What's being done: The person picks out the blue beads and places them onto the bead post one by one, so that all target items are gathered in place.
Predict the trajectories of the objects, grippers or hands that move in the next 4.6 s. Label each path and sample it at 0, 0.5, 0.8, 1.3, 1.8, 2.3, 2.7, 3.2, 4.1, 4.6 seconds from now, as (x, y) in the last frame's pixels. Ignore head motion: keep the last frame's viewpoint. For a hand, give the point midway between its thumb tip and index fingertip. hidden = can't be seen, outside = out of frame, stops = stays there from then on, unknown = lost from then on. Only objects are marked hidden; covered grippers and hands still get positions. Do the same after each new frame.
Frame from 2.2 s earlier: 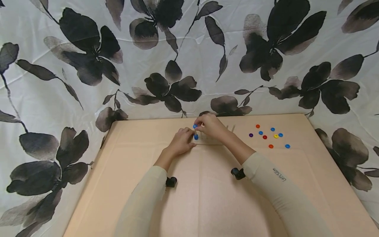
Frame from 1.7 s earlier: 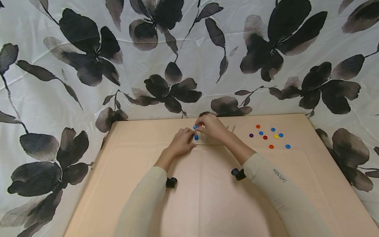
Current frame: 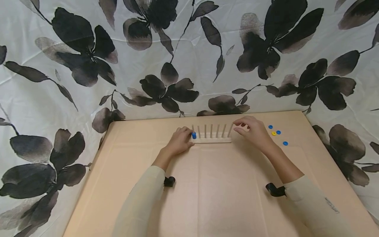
blue bead: (285, 144) hidden hidden hidden (286, 145) (286, 144) (285, 142) (274, 136) (243, 121) (222, 118)
right hand: (234, 127) (257, 129) (270, 135) (282, 141) (285, 146) (285, 147) (285, 145) (275, 138) (243, 123) (222, 120)

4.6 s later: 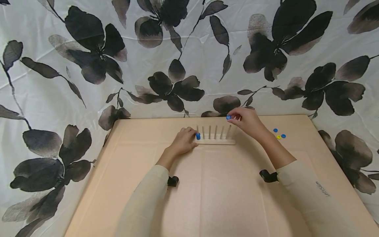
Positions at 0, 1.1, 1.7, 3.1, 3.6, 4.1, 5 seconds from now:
blue bead: (229, 117) (201, 120) (198, 124) (198, 129) stops
right hand: (227, 119) (199, 122) (197, 125) (204, 121) (228, 120) (255, 126) (261, 129)

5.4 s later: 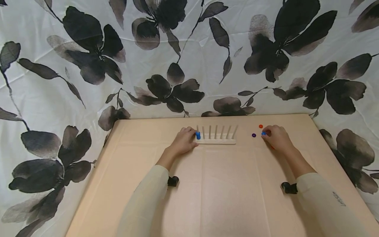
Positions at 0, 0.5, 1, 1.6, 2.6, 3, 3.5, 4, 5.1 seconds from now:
blue bead: (264, 133) (265, 133) (264, 130) (252, 121) (217, 116) (206, 120) (198, 124) (198, 127) (198, 133)
right hand: (263, 135) (263, 135) (263, 132) (251, 122) (214, 117) (204, 123) (196, 126) (196, 129) (199, 126)

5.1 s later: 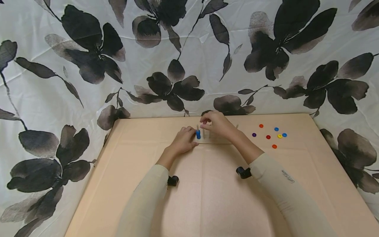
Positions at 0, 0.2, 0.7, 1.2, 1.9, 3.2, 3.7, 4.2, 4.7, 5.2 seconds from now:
blue bead: (277, 129) (277, 129) (277, 129) hidden hidden (278, 132) (278, 128) (270, 121) (252, 115) (228, 113)
right hand: (200, 124) (205, 123) (233, 122) (260, 121) (275, 123) (278, 133) (276, 130) (268, 123) (250, 116) (226, 115)

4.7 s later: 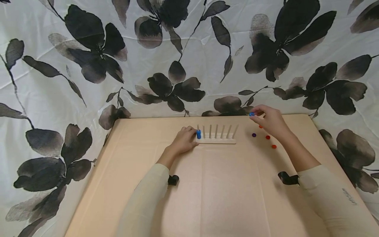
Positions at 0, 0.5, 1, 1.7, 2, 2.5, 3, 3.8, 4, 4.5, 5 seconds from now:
blue bead: (252, 114) (228, 112) (209, 119) (199, 123) (199, 125) (199, 126) (198, 124) (198, 131) stops
right hand: (250, 115) (227, 114) (207, 121) (197, 125) (197, 127) (198, 128) (198, 126) (209, 122) (219, 123) (249, 127) (277, 129)

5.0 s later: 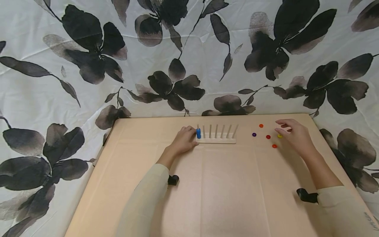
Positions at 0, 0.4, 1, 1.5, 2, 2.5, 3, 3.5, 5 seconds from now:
blue bead: (284, 133) (284, 133) (284, 134) (285, 136) (287, 134) (282, 130) (268, 123) (249, 121) (202, 123)
right hand: (276, 126) (284, 129) (284, 135) (285, 137) (287, 135) (283, 131) (269, 126) (249, 122) (200, 124)

